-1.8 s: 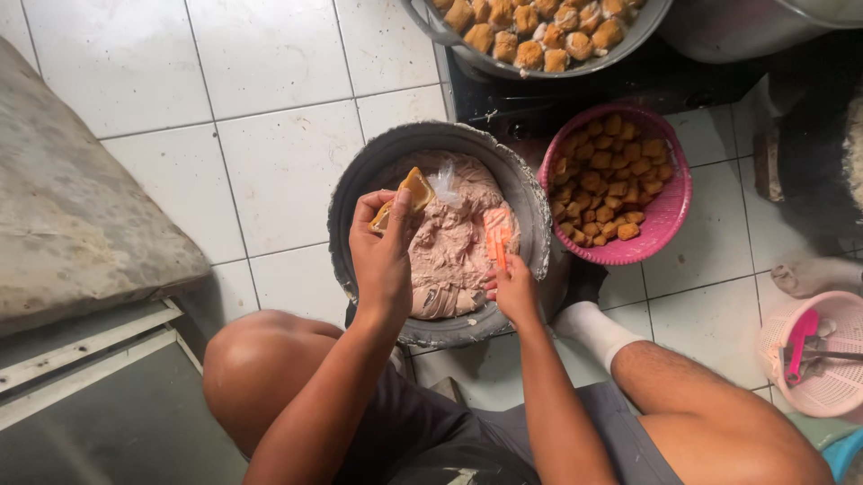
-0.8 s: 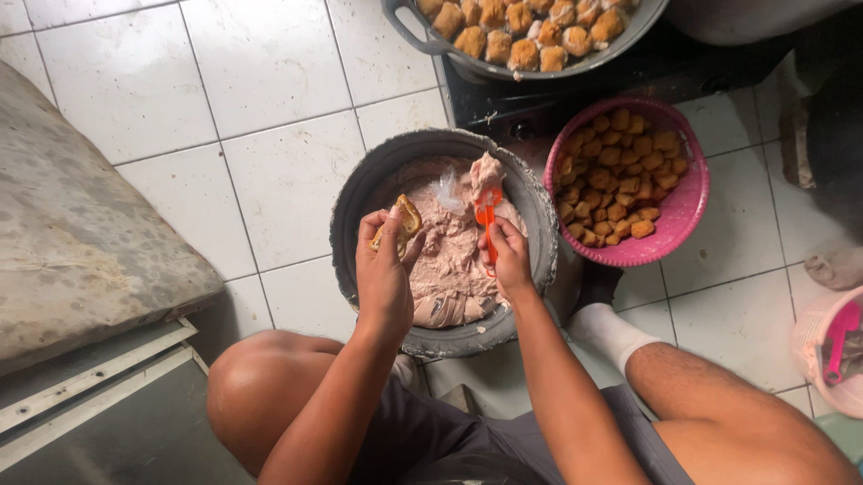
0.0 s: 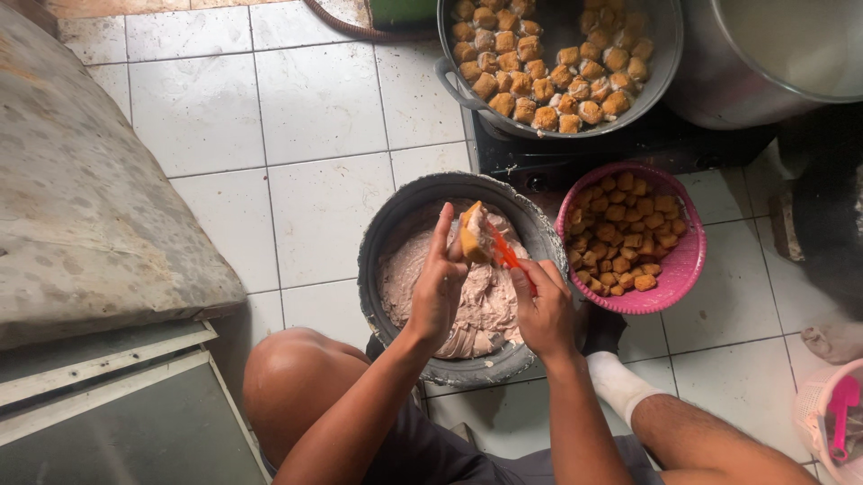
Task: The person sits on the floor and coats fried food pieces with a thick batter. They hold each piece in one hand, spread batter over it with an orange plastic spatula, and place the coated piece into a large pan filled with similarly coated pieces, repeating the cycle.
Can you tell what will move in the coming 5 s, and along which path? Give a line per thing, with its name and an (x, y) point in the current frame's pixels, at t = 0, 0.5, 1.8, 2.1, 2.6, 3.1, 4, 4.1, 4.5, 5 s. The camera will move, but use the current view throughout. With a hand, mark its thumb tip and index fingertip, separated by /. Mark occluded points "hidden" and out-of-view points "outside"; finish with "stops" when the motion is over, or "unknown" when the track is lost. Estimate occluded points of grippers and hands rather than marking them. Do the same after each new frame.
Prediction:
orange plastic spatula: (502, 248) (488, 260) (658, 260) (698, 273) (647, 236) (661, 230) (536, 274) (528, 307) (520, 308) (500, 258)
fried tofu piece: (473, 233) (420, 226) hidden hidden hidden hidden hidden hidden hidden hidden
fried tofu piece: hidden hidden hidden hidden hidden (608, 233) (466, 268) (461, 262) (469, 270) (449, 252)
left hand: (465, 261)/(450, 209) (440, 242)/(387, 183) (490, 191)/(465, 155) (449, 256)/(462, 247) (460, 294)/(464, 285) (491, 305)/(500, 299) (459, 264)/(465, 261) (455, 257)/(458, 256) (461, 267)/(455, 270) (436, 253)/(433, 260)
right hand: (515, 269)/(514, 261) (506, 277)/(515, 271) (651, 281)/(623, 275) (696, 271)/(674, 282) (605, 257)/(621, 262) (605, 234)/(631, 251) (542, 288)/(538, 276) (531, 304)/(524, 302) (517, 305)/(514, 298) (508, 279)/(500, 266)

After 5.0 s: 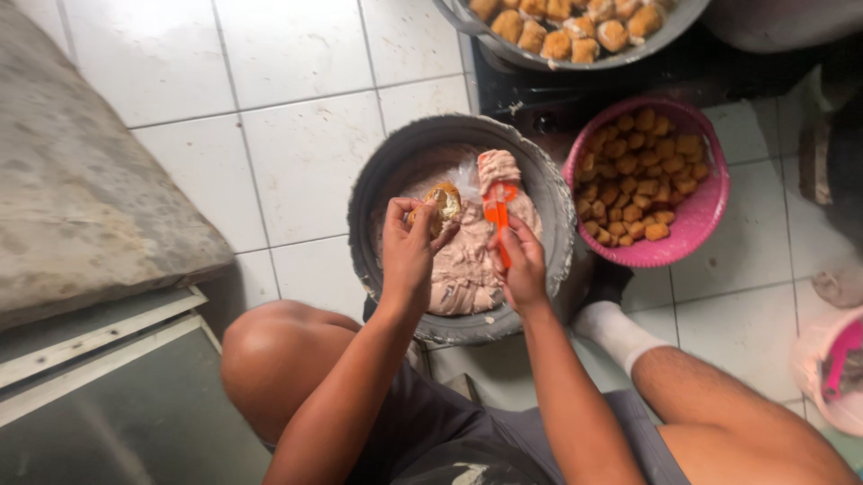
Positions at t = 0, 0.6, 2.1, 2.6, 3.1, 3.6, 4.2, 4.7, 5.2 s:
orange plastic spatula: (499, 206) (494, 212) (628, 186) (711, 206) (656, 183) (613, 173) (538, 196) (523, 241) (517, 239)
fried tofu piece: (442, 203) (459, 190) (480, 242) hidden hidden hidden hidden hidden hidden
fried tofu piece: hidden hidden hidden hidden hidden hidden (513, 237) (439, 228) (445, 252)
left hand: (428, 205)/(424, 213) (450, 201)/(445, 180) (499, 233)/(494, 235) (489, 182)/(469, 136) (466, 292)/(502, 269) (511, 301)/(512, 266) (514, 264)/(505, 210) (438, 226)/(438, 217) (446, 246)/(438, 247)
right hand: (508, 229)/(499, 215) (503, 239)/(501, 229) (629, 225)/(605, 219) (692, 235)/(667, 217) (613, 200)/(611, 194) (579, 189)/(595, 193) (524, 227)/(513, 236) (516, 246)/(510, 237) (511, 233)/(508, 227)

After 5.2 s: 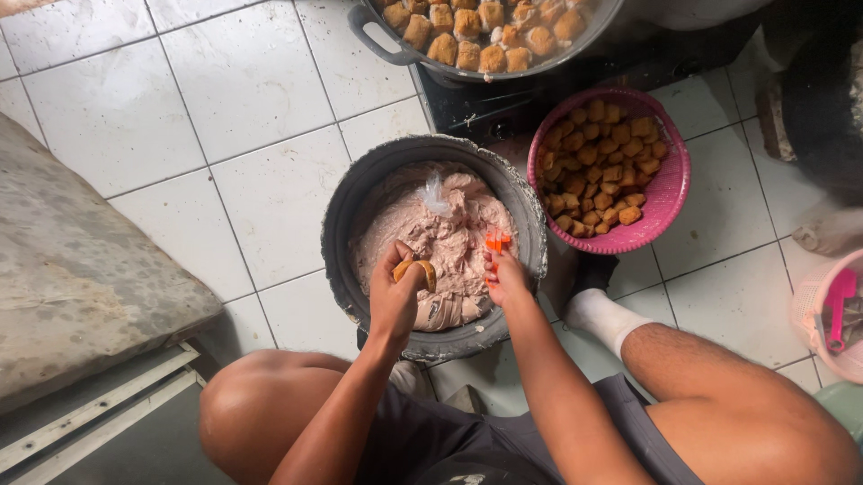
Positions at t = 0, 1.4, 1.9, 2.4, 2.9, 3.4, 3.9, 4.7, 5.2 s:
orange plastic spatula: (496, 245) (484, 221) (464, 195) (468, 189) (461, 241) (460, 223) (472, 218) (621, 175) (659, 184)
fried tofu piece: (417, 272) (415, 251) (427, 256) (428, 257) (392, 217) (416, 214) (414, 225) (438, 216) hidden
left hand: (417, 266)/(409, 268) (416, 248)/(409, 254) (429, 252)/(421, 258) (429, 254)/(422, 256) (392, 214)/(383, 220) (424, 234)/(368, 183) (431, 240)/(386, 184) (460, 210)/(445, 204) (422, 219)/(426, 199)
right hand: (488, 240)/(485, 234) (483, 226)/(475, 227) (465, 187)/(458, 191) (472, 199)/(467, 204) (483, 245)/(461, 272) (477, 240)/(473, 230) (481, 239)/(490, 224) (627, 201)/(591, 197) (648, 206)/(625, 194)

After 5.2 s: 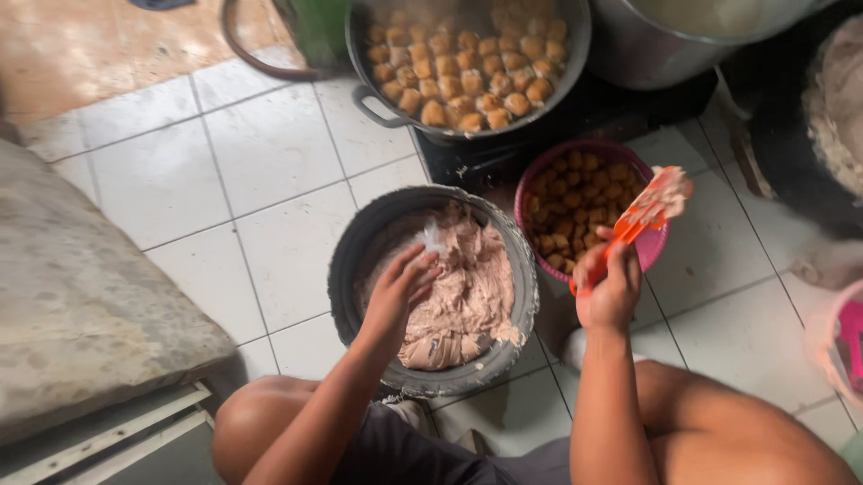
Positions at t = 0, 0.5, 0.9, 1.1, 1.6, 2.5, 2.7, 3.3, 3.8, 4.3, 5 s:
orange plastic spatula: (632, 222) (607, 216) (585, 223) (603, 219) (516, 230) (507, 280) (505, 263) (493, 244) (470, 283) (487, 270) (470, 297)
fried tofu piece: hidden hidden hidden (554, 233) (451, 283) (435, 288) (430, 285) (452, 286) (415, 252) (442, 265) (413, 263)
left hand: (419, 262)/(424, 244) (463, 307)/(474, 296) (466, 312)/(476, 301) (467, 301)/(478, 287) (460, 294)/(452, 255) (428, 284)/(432, 266) (429, 280)/(434, 267) (453, 282)/(457, 281) (407, 260)/(413, 249) (444, 289)/(422, 237) (412, 278)/(402, 258)
right hand: (624, 243)/(604, 233) (567, 231)/(569, 226) (558, 246)/(561, 243) (561, 235)/(565, 234) (491, 266)/(485, 260) (505, 279)/(493, 276) (509, 275)/(496, 275) (475, 280)/(479, 273) (481, 290)/(470, 301) (492, 287)/(508, 280) (487, 311)/(501, 304)

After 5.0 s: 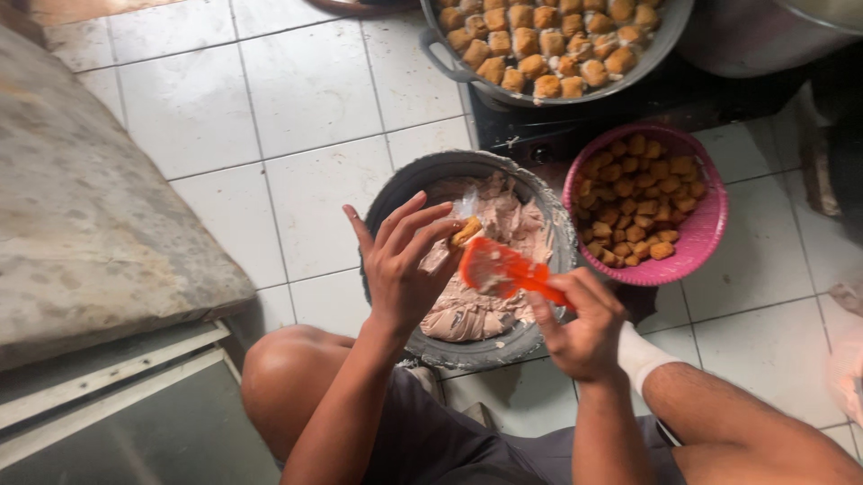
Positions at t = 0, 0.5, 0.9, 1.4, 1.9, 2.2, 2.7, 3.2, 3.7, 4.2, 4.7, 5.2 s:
orange plastic spatula: (518, 275) (527, 256) (625, 236) (704, 238) (655, 197) (637, 166) (630, 189) (584, 229) (555, 238) (569, 229) (528, 237) (541, 243)
fried tofu piece: (465, 232) (452, 225) (498, 179) hidden hidden hidden hidden hidden hidden hidden hidden hidden
fried tofu piece: hidden hidden hidden hidden hidden hidden (562, 197) (513, 258) (506, 275) (512, 252) (509, 247) (504, 241)
left hand: (461, 247)/(456, 225) (453, 246)/(458, 231) (487, 185)/(496, 184) (446, 233)/(451, 208) (453, 268)/(455, 252) (460, 284)/(460, 270) (488, 264)/(504, 248) (506, 261)/(508, 246) (483, 243)/(493, 248) (503, 252)/(506, 254) (503, 264)/(506, 222) (502, 263)/(496, 228)
right hand: (536, 292)/(549, 287) (547, 271)/(522, 293) (630, 265)/(595, 265) (665, 248)/(665, 262) (605, 198)/(627, 207) (586, 181)/(612, 173) (575, 210)/(599, 216) (533, 271)/(556, 259) (520, 274)/(531, 261) (526, 265)/(540, 250) (541, 263)/(524, 270) (547, 273)/(554, 271)

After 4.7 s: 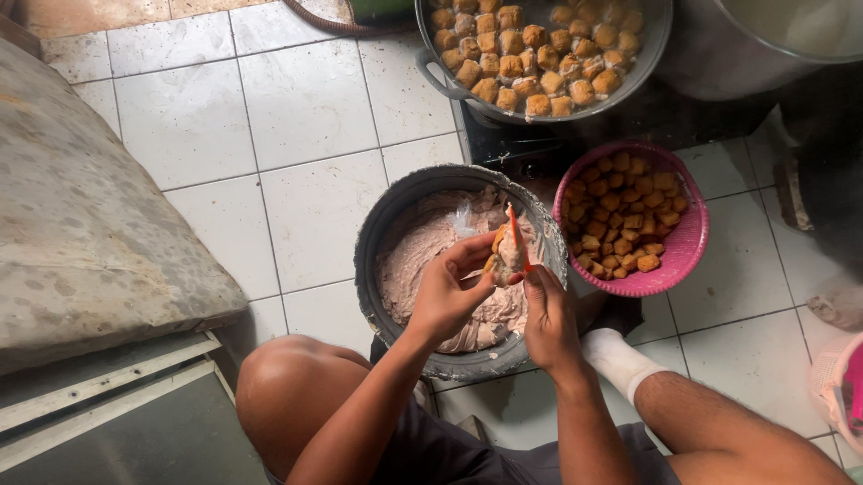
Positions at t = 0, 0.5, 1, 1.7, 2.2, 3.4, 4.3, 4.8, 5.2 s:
orange plastic spatula: (519, 248) (532, 254) (520, 273) (562, 260) (599, 257) (609, 211) (685, 238) (711, 266) (751, 280)
gray tub of pink batter: (460, 272) (460, 272) (460, 272) (460, 272) (460, 272) (465, 271) (488, 300) (511, 316) (511, 316)
fried tofu piece: (502, 257) (496, 252) (450, 231) (457, 250) (453, 160) (453, 160) (453, 160) (453, 160) (459, 165)
left hand: (496, 274)/(499, 233) (495, 273)/(489, 240) (448, 248)/(441, 229) (462, 256)/(465, 253) (452, 202)/(465, 183) (424, 281)/(402, 256) (420, 328)/(410, 278) (441, 237)/(425, 211) (449, 220)/(447, 205)
right hand: (532, 273)/(516, 280) (538, 282)/(545, 281) (538, 294)/(545, 289) (571, 278)/(541, 293) (610, 275)/(575, 288) (617, 222)/(589, 231) (702, 246)/(663, 255) (735, 271)/(695, 279) (767, 290)/(723, 298)

